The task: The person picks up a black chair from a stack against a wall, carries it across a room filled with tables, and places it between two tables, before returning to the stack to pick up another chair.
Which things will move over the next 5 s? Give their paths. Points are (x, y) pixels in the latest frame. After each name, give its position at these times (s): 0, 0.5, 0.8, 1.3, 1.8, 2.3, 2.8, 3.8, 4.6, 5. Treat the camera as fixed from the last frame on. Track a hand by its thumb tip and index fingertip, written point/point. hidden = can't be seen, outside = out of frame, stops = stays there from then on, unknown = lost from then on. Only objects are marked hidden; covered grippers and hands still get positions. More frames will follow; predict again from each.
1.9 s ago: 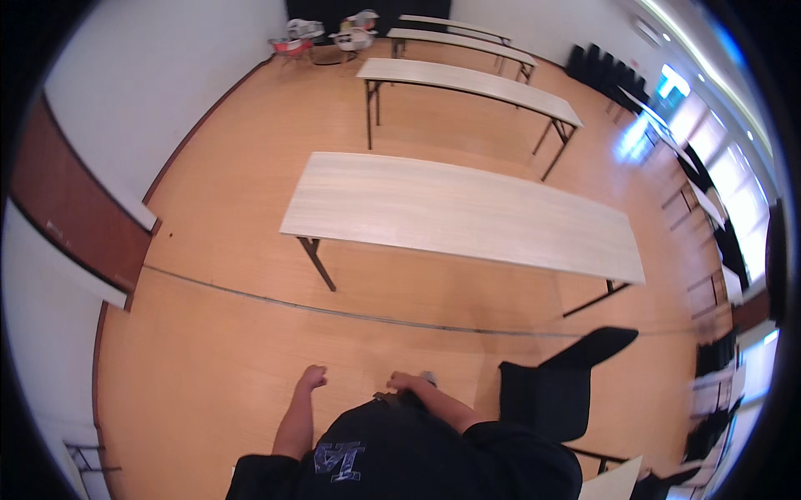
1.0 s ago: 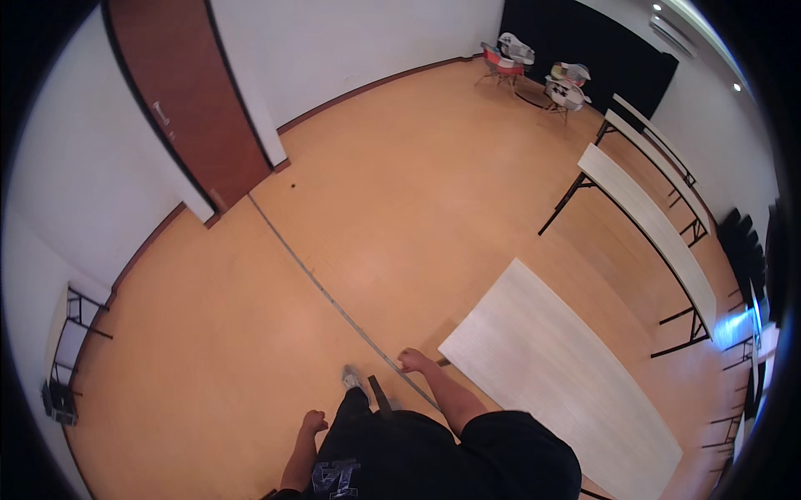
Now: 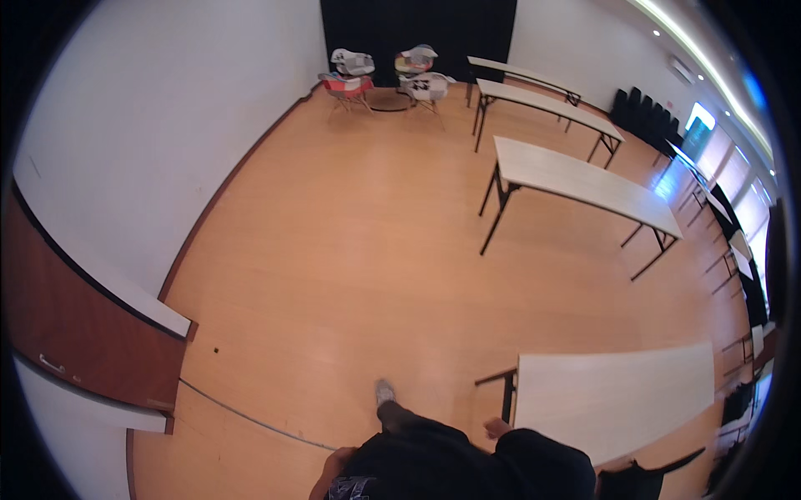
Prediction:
left hand: (345, 451)/(347, 450) (330, 338)/(331, 346) (352, 274)/(351, 282) (388, 210)/(388, 217) (410, 191)/(409, 196) (416, 174)/(415, 180) (428, 146)/(427, 150) (494, 140)/(491, 144) (537, 155)/(534, 156) (570, 167)/(567, 169)
right hand: (479, 434)/(483, 433) (403, 323)/(401, 320) (402, 291)/(402, 294) (454, 252)/(452, 258) (482, 215)/(484, 221) (486, 194)/(485, 199) (486, 156)/(485, 163) (505, 166)/(503, 171) (551, 191)/(549, 196) (578, 193)/(577, 196)

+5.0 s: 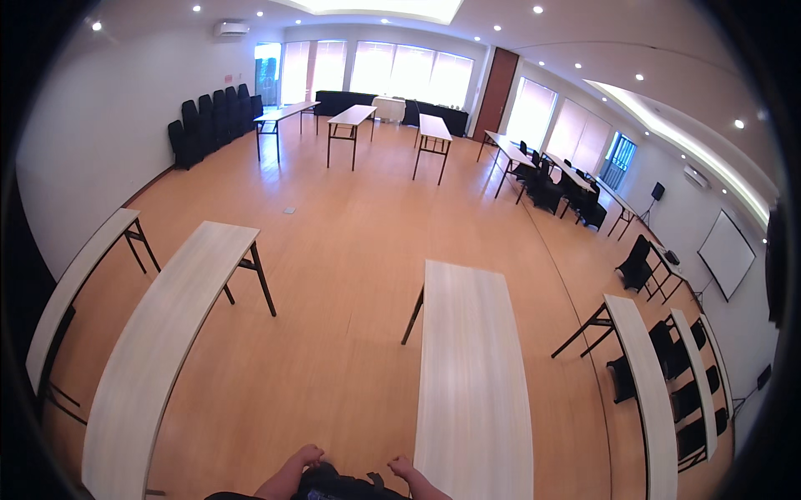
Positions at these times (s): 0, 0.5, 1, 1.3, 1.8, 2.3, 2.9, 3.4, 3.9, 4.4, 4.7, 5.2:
left hand: (321, 454)/(320, 457) (304, 397)/(304, 403) (318, 329)/(318, 335) (301, 306)/(301, 311) (325, 262)/(324, 267) (334, 216)/(332, 220) (344, 196)/(343, 201) (346, 182)/(346, 185) (353, 163)/(353, 165) (355, 158)/(355, 161) (362, 146)/(362, 148) (362, 141)/(361, 143)
right hand: (389, 461)/(392, 463) (397, 414)/(401, 416) (387, 351)/(388, 352) (383, 308)/(383, 310) (384, 278)/(381, 280) (381, 235)/(383, 239) (394, 201)/(391, 203) (391, 187)/(390, 190) (386, 171)/(386, 174) (395, 162)/(395, 164) (397, 163)/(398, 165) (390, 153)/(391, 155)

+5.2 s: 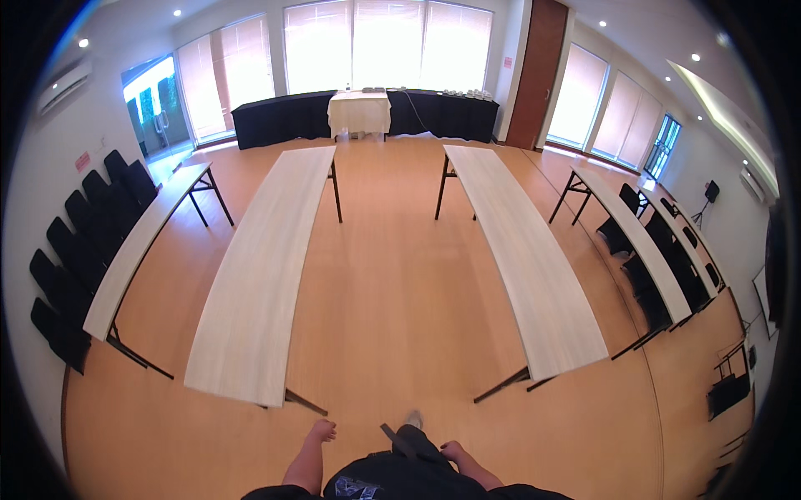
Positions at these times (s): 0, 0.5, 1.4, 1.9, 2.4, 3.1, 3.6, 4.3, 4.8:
left hand: (335, 426)/(335, 429) (343, 388)/(342, 394) (363, 247)/(363, 251) (356, 237)/(356, 240) (373, 205)/(371, 210) (372, 157)/(372, 161) (348, 156)/(349, 160) (311, 152)/(312, 154) (295, 156)/(297, 158)
right hand: (439, 456)/(441, 450) (443, 376)/(442, 375) (435, 288)/(436, 291) (432, 235)/(429, 236) (425, 205)/(423, 207) (409, 165)/(409, 168) (385, 149)/(384, 153) (343, 140)/(342, 142) (321, 134)/(317, 138)

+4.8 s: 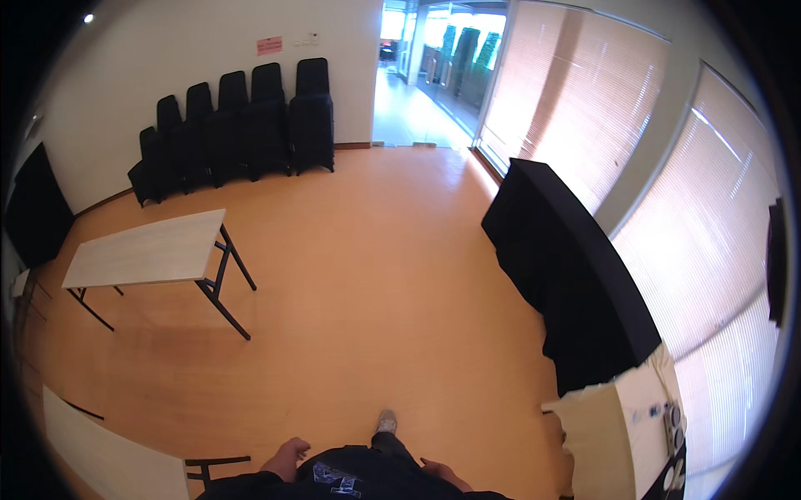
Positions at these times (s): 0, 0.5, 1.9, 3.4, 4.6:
left hand: (311, 444)/(309, 449) (332, 376)/(330, 380) (263, 234)/(264, 237) (199, 197)/(200, 199) (164, 196)/(166, 198)
right hand: (421, 477)/(424, 459) (406, 353)/(405, 347) (308, 202)/(307, 202) (229, 170)/(229, 174) (177, 176)/(179, 178)

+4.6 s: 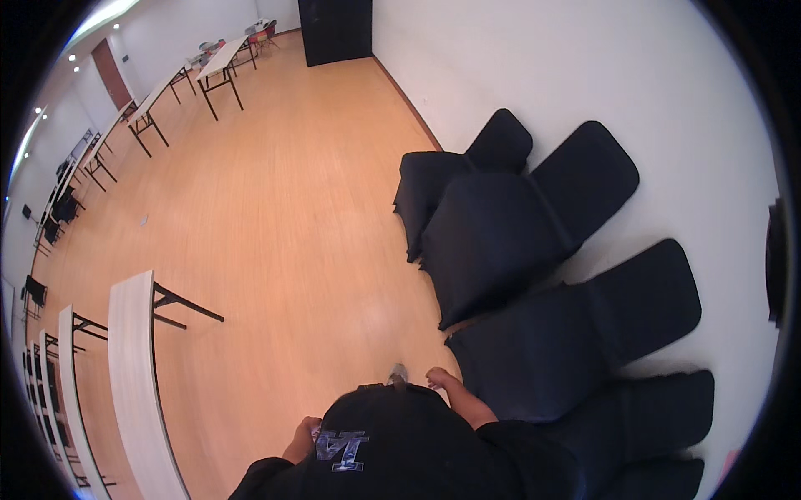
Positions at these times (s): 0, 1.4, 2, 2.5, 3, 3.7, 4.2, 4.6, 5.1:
black fabric-covered chair: (457, 165) (457, 165) (459, 183) (456, 190) (459, 193) (470, 180) (473, 178) (476, 171) (478, 168)
left hand: (325, 422)/(325, 424) (383, 169)/(381, 174) (423, 162)/(414, 163) (429, 169)/(419, 177) (427, 176)/(424, 188) (438, 162)/(437, 173) (436, 162)/(437, 172) (439, 153)/(442, 163) (442, 150)/(445, 162)
right hand: (425, 376)/(424, 378) (430, 192)/(435, 197) (443, 241)/(446, 248) (456, 234)/(449, 243) (462, 240)/(454, 243) (468, 234)/(461, 235) (471, 229)/(464, 228) (473, 224)/(465, 222) (477, 225)/(470, 219)

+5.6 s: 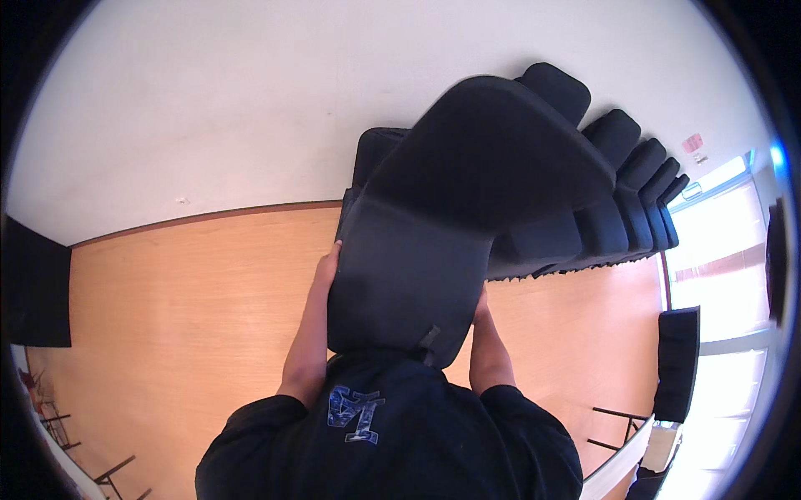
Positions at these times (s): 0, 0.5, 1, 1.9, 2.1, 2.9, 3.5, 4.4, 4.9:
black fabric-covered chair: (425, 225) (426, 281) (460, 353) (540, 442) (561, 440) (615, 378) (631, 378) (660, 345) (665, 372)
left hand: (337, 242)/(342, 258) (335, 274)/(338, 288) (373, 332)/(367, 332) (519, 382)/(512, 388) unknown
right hand: (481, 278)/(462, 273) (470, 320)/(455, 315) (479, 398)/(465, 390) (508, 484)/(507, 474) (526, 480)/(525, 470) (607, 425)/(605, 417) (624, 410)/(622, 404) (657, 378)/(653, 375) (654, 396)/(652, 394)

